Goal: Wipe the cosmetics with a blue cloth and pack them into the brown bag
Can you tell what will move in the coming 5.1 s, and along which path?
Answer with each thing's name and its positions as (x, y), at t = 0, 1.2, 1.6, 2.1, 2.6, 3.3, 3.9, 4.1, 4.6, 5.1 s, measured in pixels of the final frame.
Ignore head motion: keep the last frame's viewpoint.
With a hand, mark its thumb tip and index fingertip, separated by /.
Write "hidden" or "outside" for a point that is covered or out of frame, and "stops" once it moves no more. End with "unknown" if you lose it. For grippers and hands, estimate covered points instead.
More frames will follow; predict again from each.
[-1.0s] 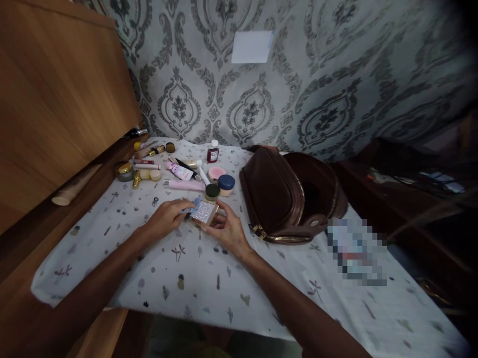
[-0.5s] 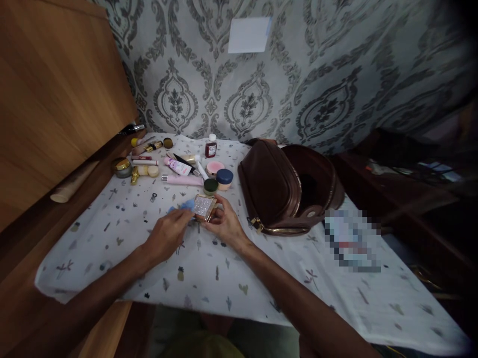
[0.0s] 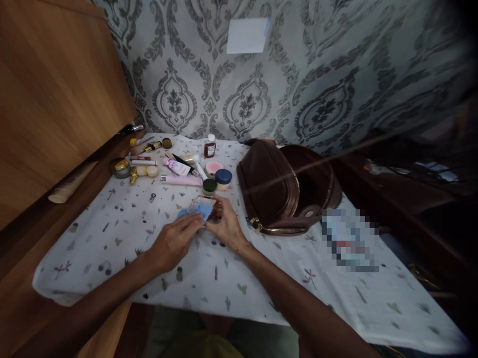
blue cloth: (196, 211) (196, 199) (183, 197) (209, 199) (194, 202) (212, 212) (191, 190) (172, 176) hidden hidden
square gold and black compact: (206, 207) (207, 204) (205, 202) (210, 201) (208, 201) (206, 199) (219, 200) (218, 203) stops
left hand: (190, 229)/(207, 222) (193, 207)/(203, 200) (189, 196)/(193, 191) (207, 213)/(219, 202) (191, 214)/(200, 209) (206, 228)/(216, 230) (186, 187)/(192, 184) (175, 165)/(178, 163) (169, 158)/(172, 159) (167, 161)/(175, 162)
right hand: (202, 220)/(210, 193) (208, 210)/(208, 202) (211, 205)/(211, 205) (210, 211)/(209, 196) (211, 208)/(214, 191) (219, 199)/(213, 192) (228, 192)/(221, 190) (227, 195)/(222, 191) (226, 200)/(225, 190) (214, 211)/(211, 210)

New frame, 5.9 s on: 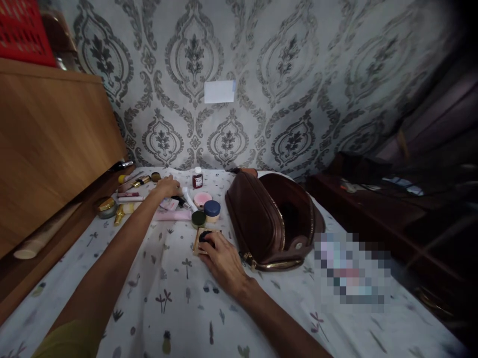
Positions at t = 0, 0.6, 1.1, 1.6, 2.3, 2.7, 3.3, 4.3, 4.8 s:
blue cloth: hidden (173, 183) hidden hidden hidden (151, 298) (173, 258) (180, 250) (160, 249)
cream tube with white cap: (177, 186) (177, 180) (179, 226) (166, 221) (186, 261) (181, 262) (187, 265) (184, 270) (177, 268)
slim black tube: (179, 200) (180, 198) (190, 220) (166, 223) stops
left hand: (181, 192)/(179, 188) (180, 184)/(176, 180) (179, 235)/(182, 224) (163, 242)/(173, 243) (182, 280)/(185, 264) (147, 301)/(162, 283) (169, 256)/(175, 251) (173, 252)/(171, 255) (161, 232)/(156, 247)
right hand: (201, 252)/(197, 248) (192, 263)/(197, 259) (195, 255)/(193, 236) (195, 261)/(190, 261) (187, 280)/(188, 256) (194, 276)/(193, 261) (193, 281)/(194, 256) (190, 284)/(187, 265) (190, 282)/(185, 263)

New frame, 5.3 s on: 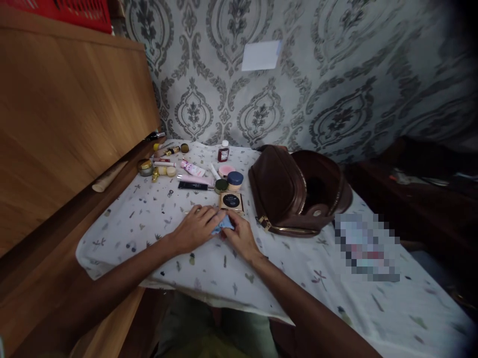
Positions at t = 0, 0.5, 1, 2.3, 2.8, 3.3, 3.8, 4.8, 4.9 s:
blue cloth: (223, 225) (199, 209) (196, 215) (201, 214) (200, 215) (198, 215) (198, 215) (199, 212) (203, 211)
cream tube with white cap: (222, 221) (213, 214) (211, 214) (217, 221) (217, 219) (214, 216) (214, 222) stops
left hand: (217, 228)/(222, 212) (206, 212)/(202, 207) (207, 200)/(195, 212) (208, 202)/(211, 205) (207, 199)/(206, 209) (202, 194)/(202, 207) (201, 194)/(204, 203) (203, 192)/(207, 204) (211, 197)/(215, 200)
right hand: (218, 222)/(217, 218) (222, 210)/(221, 217) (222, 214)/(220, 208) (209, 228)/(215, 223) (211, 227)/(215, 217) (214, 225)/(214, 212) (220, 217)/(214, 217) (211, 228)/(201, 223) (213, 226)/(203, 225)

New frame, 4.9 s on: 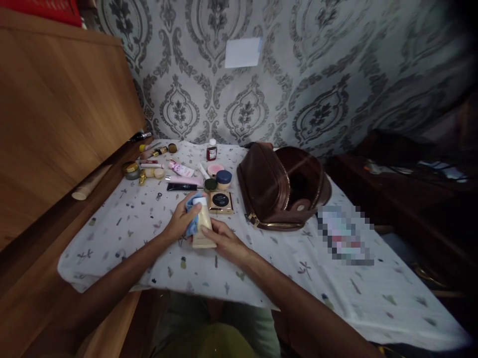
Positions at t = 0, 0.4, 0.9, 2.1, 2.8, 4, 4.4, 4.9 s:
blue cloth: (192, 214) (201, 204) (207, 216) (223, 226) (229, 220) (214, 216) (210, 212) (196, 190)
cream tube with white cap: (202, 223) (207, 222) (212, 207) (241, 222) (245, 231) (234, 232) stops
left hand: (199, 199)/(204, 201) (207, 183)/(204, 200) (218, 203)/(223, 200) (239, 219)/(226, 226) (247, 211)/(229, 216) (230, 209)/(223, 214) (224, 205)/(219, 211) (201, 184)/(202, 185)
right hand: (201, 228)/(192, 227) (206, 221)/(206, 213) (211, 213)/(215, 200) (303, 217)/(303, 209) (280, 242)/(284, 228) (259, 235)/(254, 226) (258, 235)/(254, 224) (256, 240)/(254, 224)

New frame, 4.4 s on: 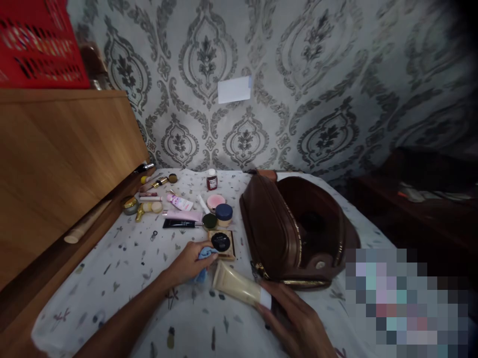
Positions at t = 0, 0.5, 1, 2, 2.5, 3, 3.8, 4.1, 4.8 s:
blue cloth: (203, 263) (190, 231) (187, 217) (182, 197) (176, 202) (169, 207) (178, 223) (179, 216) (197, 216)
left hand: (218, 254)/(214, 261) (195, 224)/(197, 224) (169, 209)/(177, 203) (184, 199)/(184, 194) unknown
right hand: (262, 302)/(258, 282) (262, 308)/(257, 282) (259, 308)/(248, 295) (217, 299)/(207, 300) (216, 299)/(208, 300) (216, 300)/(207, 301) (201, 318)/(194, 324) (174, 323)/(171, 330) (171, 322)/(171, 331)

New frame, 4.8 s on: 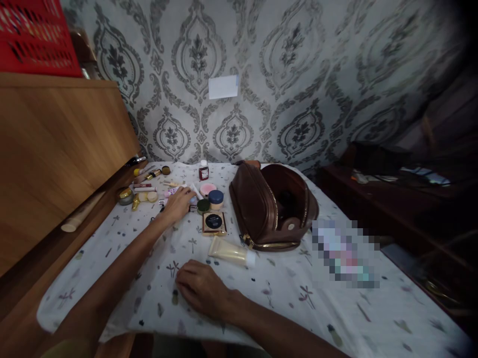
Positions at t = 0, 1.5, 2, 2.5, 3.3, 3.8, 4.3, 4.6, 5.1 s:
blue cloth: (193, 202) (182, 208) (183, 210) (183, 210) (183, 210) (183, 211) (182, 211) (182, 205) (206, 163)
left hand: (187, 203)/(196, 196) (181, 208)/(183, 205) (178, 211)/(183, 207) (179, 213)/(184, 207) (181, 212)/(184, 207) (181, 212)/(184, 208) (181, 212)/(184, 207) (180, 206)/(184, 201) (205, 165)/(208, 158)

